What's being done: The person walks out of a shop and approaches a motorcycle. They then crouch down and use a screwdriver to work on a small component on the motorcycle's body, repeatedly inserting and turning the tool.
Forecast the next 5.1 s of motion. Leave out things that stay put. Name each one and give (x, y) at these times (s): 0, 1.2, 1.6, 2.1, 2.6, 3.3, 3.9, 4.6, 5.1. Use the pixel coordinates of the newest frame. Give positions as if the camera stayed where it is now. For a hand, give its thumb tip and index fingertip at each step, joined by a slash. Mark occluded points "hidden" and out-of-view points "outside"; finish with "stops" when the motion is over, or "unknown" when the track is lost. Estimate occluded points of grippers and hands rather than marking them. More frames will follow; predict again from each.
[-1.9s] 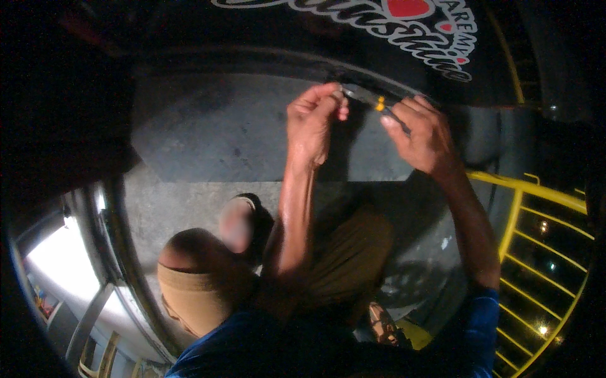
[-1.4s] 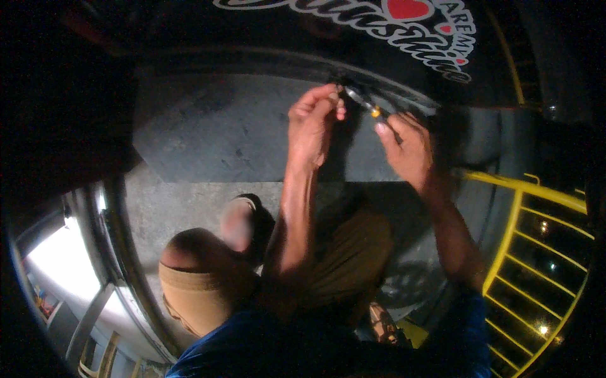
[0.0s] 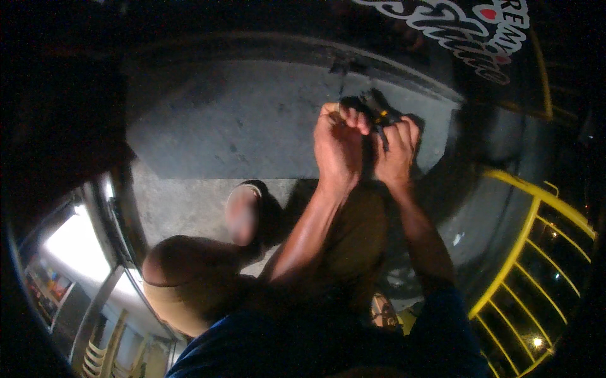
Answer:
black and yellow pliers: (382, 116) (380, 119) (388, 119) (371, 120) (371, 120) (371, 120) (371, 120) (391, 113) (404, 108)
thin blue and yellow wires: (340, 98) (358, 86) (361, 87) (358, 93) (361, 86) (355, 86) (363, 85) hidden hidden
left hand: (335, 113)/(343, 116) (347, 79)/(360, 82) (349, 78)/(361, 80) (350, 85)/(353, 86) (350, 81)/(356, 82) (345, 80)/(352, 89) (357, 91)/(357, 86) (366, 81)/(367, 77) (363, 95)/(363, 91)
right hand: (374, 134)/(384, 130) (374, 133)/(384, 128) (376, 136)/(385, 130) (356, 122)/(378, 99) (367, 90)/(368, 87) (363, 80)/(359, 89) (373, 89)/(372, 92) (385, 134)/(392, 122) (395, 123)/(409, 119)

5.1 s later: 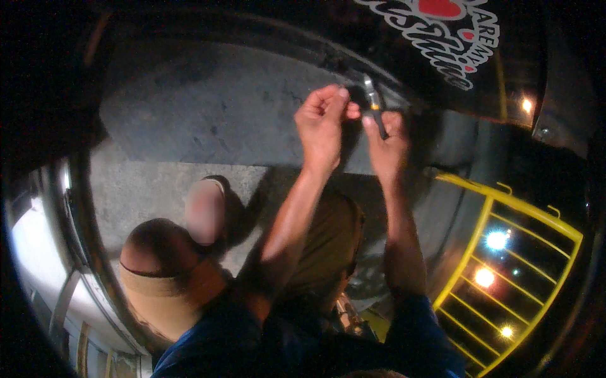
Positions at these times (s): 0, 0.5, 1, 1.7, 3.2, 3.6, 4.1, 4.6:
black and yellow pliers: (375, 107) (372, 108) (372, 107) (365, 108) (364, 106) (367, 102) (368, 100) (363, 115)
right hand: (365, 121)/(377, 118) (364, 130)/(379, 121) (364, 127)/(378, 121) (356, 129)/(369, 121) (356, 125)/(369, 118) (360, 121)/(375, 110) (364, 109)/(379, 102) (354, 123)/(369, 114)

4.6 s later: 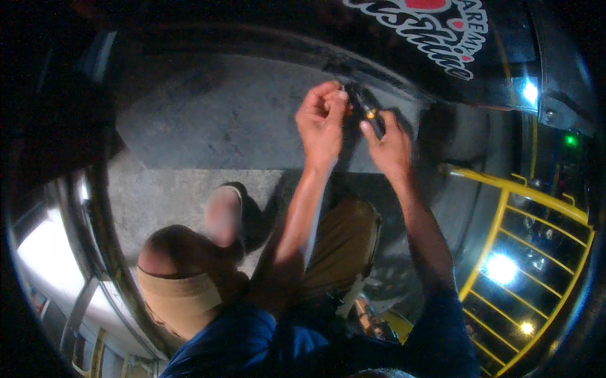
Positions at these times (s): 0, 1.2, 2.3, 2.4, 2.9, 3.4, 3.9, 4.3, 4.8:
black and yellow pliers: (371, 114) hidden (367, 134) stops
left hand: (342, 92)/(339, 86) (340, 90)/(344, 87) (343, 91)/(348, 85) (330, 87)/(350, 86) (311, 80)/(344, 78) (338, 88)/(346, 86) stops
right hand: (363, 123)/(378, 114) (352, 95)/(351, 96) (355, 91)/(348, 103) (360, 85)/(353, 99) (359, 78)/(358, 96) (354, 85)/(354, 98) (355, 85)/(355, 97) (355, 86)/(357, 99) (349, 85)/(353, 101)

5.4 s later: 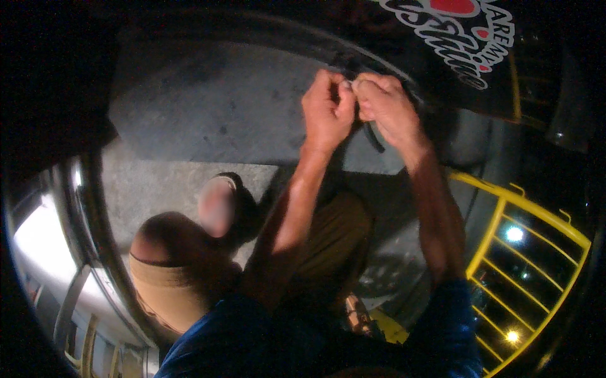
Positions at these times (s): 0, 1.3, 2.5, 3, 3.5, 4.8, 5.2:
thin blue and yellow wires: (350, 83) (352, 80) (348, 72) (348, 69) (346, 80) (332, 65) (322, 61)
left hand: (344, 82)/(339, 84) (346, 82)/(347, 73) (344, 75)/(343, 87) (348, 71)/(351, 88) (337, 90)/(341, 97) (332, 57)/(326, 46) (320, 61)/(316, 50)
right hand: (354, 83)/(361, 100) (353, 92)/(354, 102) (358, 73)/(357, 68) (358, 65)/(359, 64) (352, 74)/(352, 75) (328, 63)/(318, 59) (325, 63)/(313, 62)

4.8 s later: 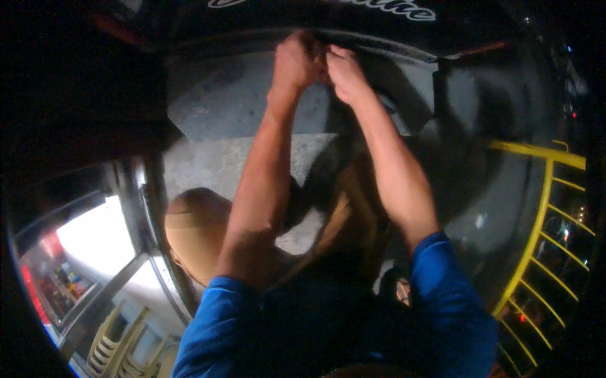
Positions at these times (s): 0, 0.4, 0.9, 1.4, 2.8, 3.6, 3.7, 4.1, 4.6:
thin blue and yellow wires: (325, 51) (316, 50) (315, 53) (309, 49) (314, 50) (319, 48) (319, 49) (323, 52) (328, 53)
left hand: (318, 44)/(313, 37) (312, 49)/(308, 43) (312, 50)/(307, 43) (305, 46)/(301, 41) (310, 46)/(301, 47) (308, 38)/(302, 39) (307, 39)/(300, 39) (304, 53)/(311, 55) (316, 54)/(324, 55)
right hand: (323, 50)/(315, 50) (319, 51)/(311, 53) (315, 52)/(313, 56) (306, 53)/(310, 53) (315, 52)/(317, 53) (321, 54)/(321, 54) (320, 54)/(319, 53) (324, 69)/(320, 61) (327, 74)/(332, 61)

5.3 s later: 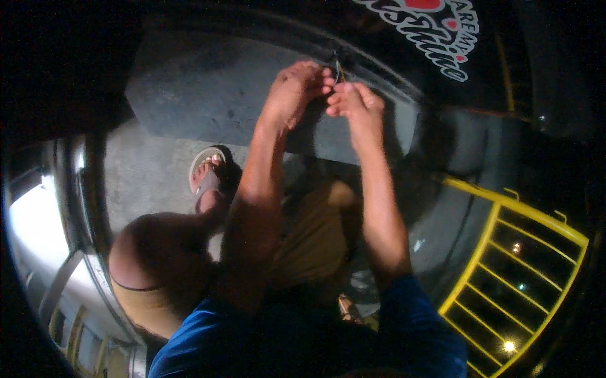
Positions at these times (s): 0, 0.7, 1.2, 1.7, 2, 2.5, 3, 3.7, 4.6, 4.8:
left hand: (316, 62)/(325, 68) (303, 58)/(307, 62) (333, 69)/(333, 72) (336, 73)/(338, 79) (333, 71)/(337, 77) (332, 80)/(334, 83) (329, 82)/(329, 80) (325, 72)/(324, 76) (301, 62)/(302, 67) (298, 63)/(299, 67)
right hand: (348, 83)/(336, 89) (365, 72)/(354, 85) (353, 79)/(347, 80) (341, 90)/(334, 93) (345, 88)/(336, 91) (343, 86)/(339, 90) (349, 75)/(343, 78) (356, 68)/(358, 69) (352, 85)/(352, 90) (357, 88)/(355, 89)

